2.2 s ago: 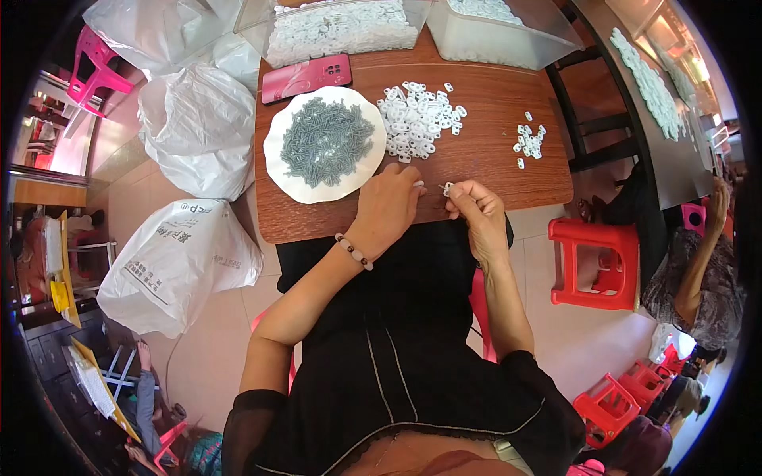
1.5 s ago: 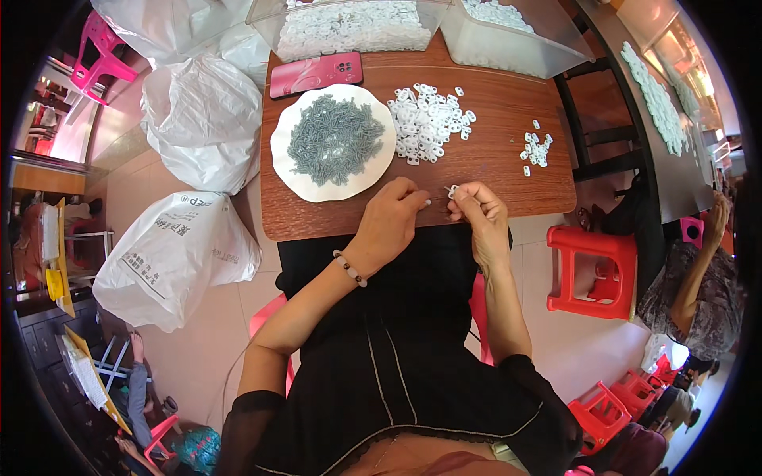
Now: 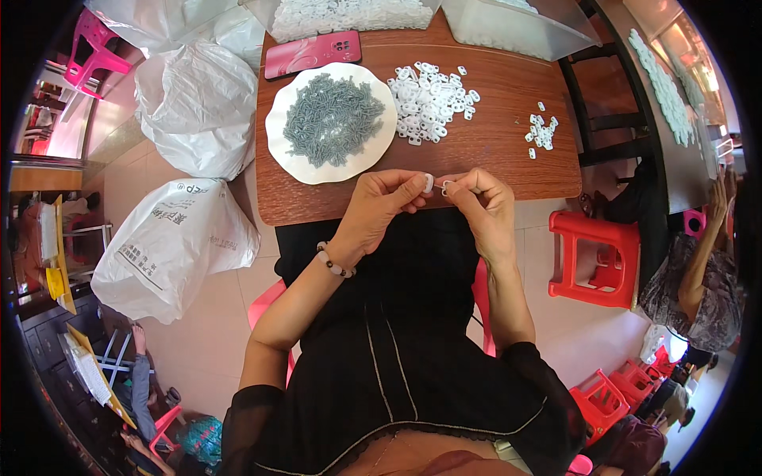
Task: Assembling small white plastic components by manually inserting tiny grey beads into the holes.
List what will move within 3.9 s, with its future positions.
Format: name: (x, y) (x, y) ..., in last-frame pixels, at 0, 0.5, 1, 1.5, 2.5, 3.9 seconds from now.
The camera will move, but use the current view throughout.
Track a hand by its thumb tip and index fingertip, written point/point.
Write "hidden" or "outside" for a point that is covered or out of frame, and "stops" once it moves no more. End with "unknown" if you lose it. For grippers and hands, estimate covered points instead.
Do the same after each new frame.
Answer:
white plastic housing: (429, 182) (429, 183) (431, 185) (433, 187) (456, 205) (458, 226)
small white plastic insert: (446, 187) (445, 188) (446, 188) (442, 189) (460, 213) (459, 233)
left hand: (420, 180)/(429, 182) (422, 180)/(430, 182) (424, 181)/(431, 184) (429, 186)/(433, 185) (451, 198)/(454, 210) (453, 225)/(455, 236)
right hand: (451, 184)/(451, 193) (450, 186)/(449, 193) (450, 187)/(450, 194) (448, 189)/(447, 195) (464, 216)/(442, 181) (463, 241)/(438, 209)

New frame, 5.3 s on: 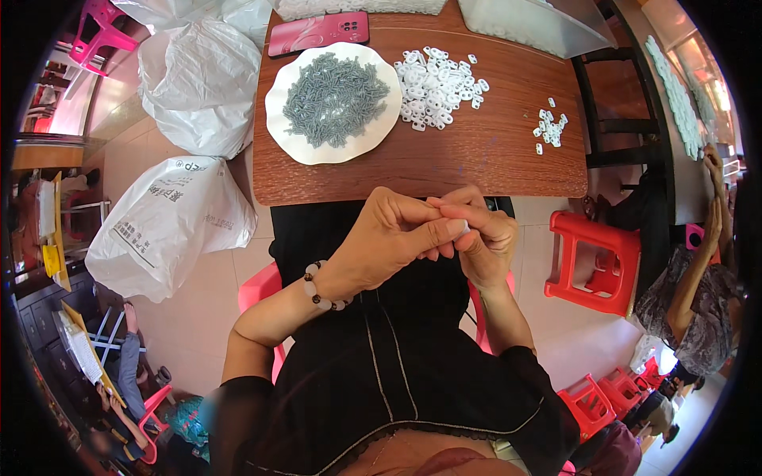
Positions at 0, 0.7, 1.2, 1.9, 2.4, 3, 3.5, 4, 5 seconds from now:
white plastic housing: (464, 226) (457, 204) (466, 217) (467, 189) (465, 184) (460, 183) (454, 180) (455, 151) hidden
left hand: (461, 224)/(462, 239) (447, 200)/(450, 220) (458, 211)/(462, 230) (454, 182)/(464, 205) (455, 180)/(463, 201) (451, 180)/(458, 202) (444, 176)/(452, 196) (421, 161)/(426, 171) (417, 177)/(421, 178)
right hand: (461, 245)/(439, 208) (450, 220)/(435, 190) (464, 233)/(439, 202) (489, 193)/(444, 169) (488, 184)/(444, 162) (479, 175)/(442, 166) (479, 174)/(437, 161) (453, 152)/(445, 139) (502, 79)/(499, 79)

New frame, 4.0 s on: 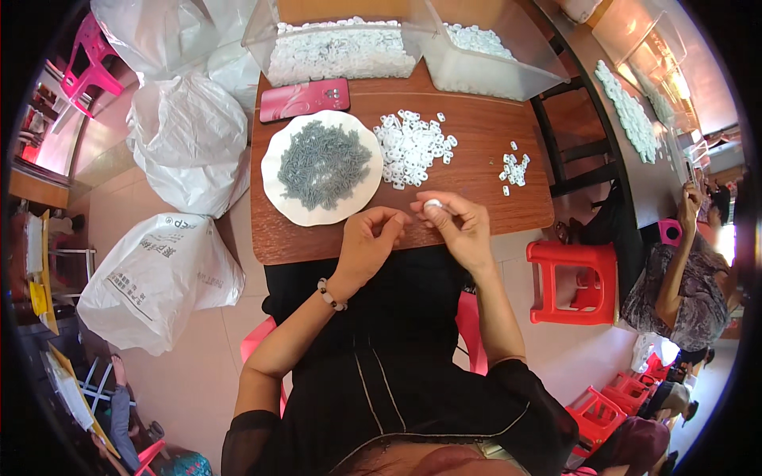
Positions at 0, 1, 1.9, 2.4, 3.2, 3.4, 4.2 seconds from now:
small white plastic insert: hidden hidden (448, 166) (437, 186) (416, 222) (428, 213) (424, 207)
left hand: (403, 216)/(408, 225) (400, 231)/(403, 231) (400, 228)/(405, 229) (413, 234)/(413, 237) (411, 231)/(417, 229) (395, 229)/(402, 219) (344, 181)/(338, 177)
right hand: (430, 206)/(422, 195) (467, 133)/(465, 133) (455, 168)/(452, 167) (424, 229)/(420, 226) (422, 220)/(420, 222) (433, 209)/(429, 213) (426, 207)/(423, 209)

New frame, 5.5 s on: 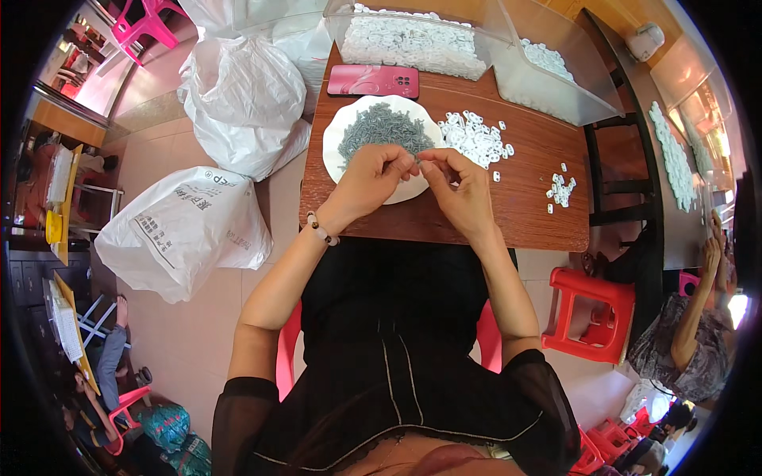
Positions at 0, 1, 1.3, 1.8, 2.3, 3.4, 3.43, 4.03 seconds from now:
small white plastic insert: hidden hidden (467, 218) (468, 225) (472, 226) (469, 229) stops
tiny grey spring: (417, 159) (460, 214) (461, 217) (464, 222) hidden hidden hidden hidden
left hand: (411, 160)/(412, 172) (456, 215)/(455, 220) (456, 214)/(457, 217) (459, 218)/(462, 222) (460, 223)/(463, 227) (460, 230)/(459, 231) stops
right hand: (429, 167)/(426, 161) (466, 220)/(468, 217) (468, 222)/(469, 211) (470, 227)/(468, 221) (476, 228)/(472, 225) (472, 231)/(472, 239) stops

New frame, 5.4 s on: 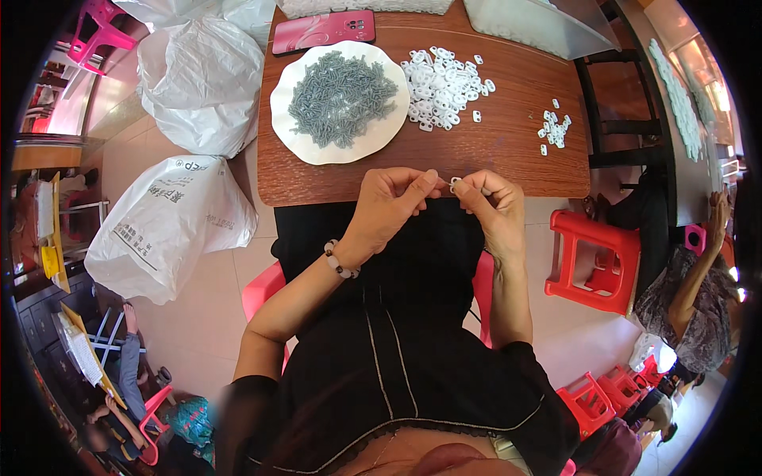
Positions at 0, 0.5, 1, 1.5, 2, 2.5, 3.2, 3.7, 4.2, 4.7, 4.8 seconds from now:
small white plastic insert: (455, 183) (449, 186) (449, 185) (476, 177) (487, 178) (478, 182) (476, 181) (480, 181) (482, 177) (479, 172) (478, 171)
tiny grey spring: (446, 183) (453, 181) (460, 178) (466, 176) (478, 176) (469, 181) (467, 179) (470, 179) (472, 174) (470, 169) (469, 169)
left hand: (435, 176)/(443, 187) (438, 185)/(442, 190) (438, 184)/(443, 191) (438, 175)/(447, 174) (444, 150)/(443, 127) (450, 100)/(447, 87) (465, 113)/(466, 103) (472, 118)/(469, 108) (452, 149)/(459, 146) (453, 160)/(457, 156) (453, 160)/(457, 156)
right hand: (459, 184)/(458, 195) (454, 189)/(452, 196) (453, 188)/(452, 196) (480, 180)/(478, 189) (491, 181)/(488, 190) (481, 184)/(478, 191) (478, 183)/(476, 190) (482, 182)/(478, 189) (486, 180)/(482, 186) (483, 176)/(481, 184) (482, 176)/(480, 183)

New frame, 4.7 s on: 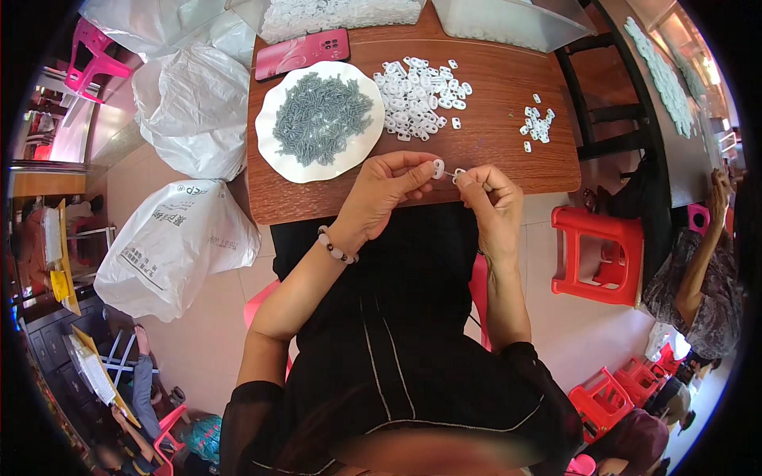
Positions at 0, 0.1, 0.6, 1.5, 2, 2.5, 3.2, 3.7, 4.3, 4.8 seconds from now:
small white plastic insert: (458, 175) (458, 174) (455, 175) (455, 177) (452, 180) (454, 194) (456, 209) (457, 211) (459, 218) hidden
white plastic housing: (438, 169) (437, 168) (437, 170) (435, 173) (440, 176) (448, 188) (454, 201) (456, 203) (459, 210) (459, 217)
left hand: (430, 166)/(436, 162) (429, 166)/(435, 162) (430, 169)/(436, 164) (431, 171)/(433, 167) (434, 175)/(438, 170) (438, 183)/(445, 184) (445, 194)/(448, 203) (449, 200)/(450, 210) (451, 206)/(453, 221) (451, 216)/(450, 228)
right hand: (462, 179)/(461, 187) (461, 179)/(460, 186) (458, 178)/(457, 186) (457, 179)/(458, 190) (454, 181)/(455, 191) (452, 199)/(457, 201) (448, 220)/(443, 177) (448, 221)/(439, 184) (449, 229)/(438, 193) (445, 232)/(436, 198)

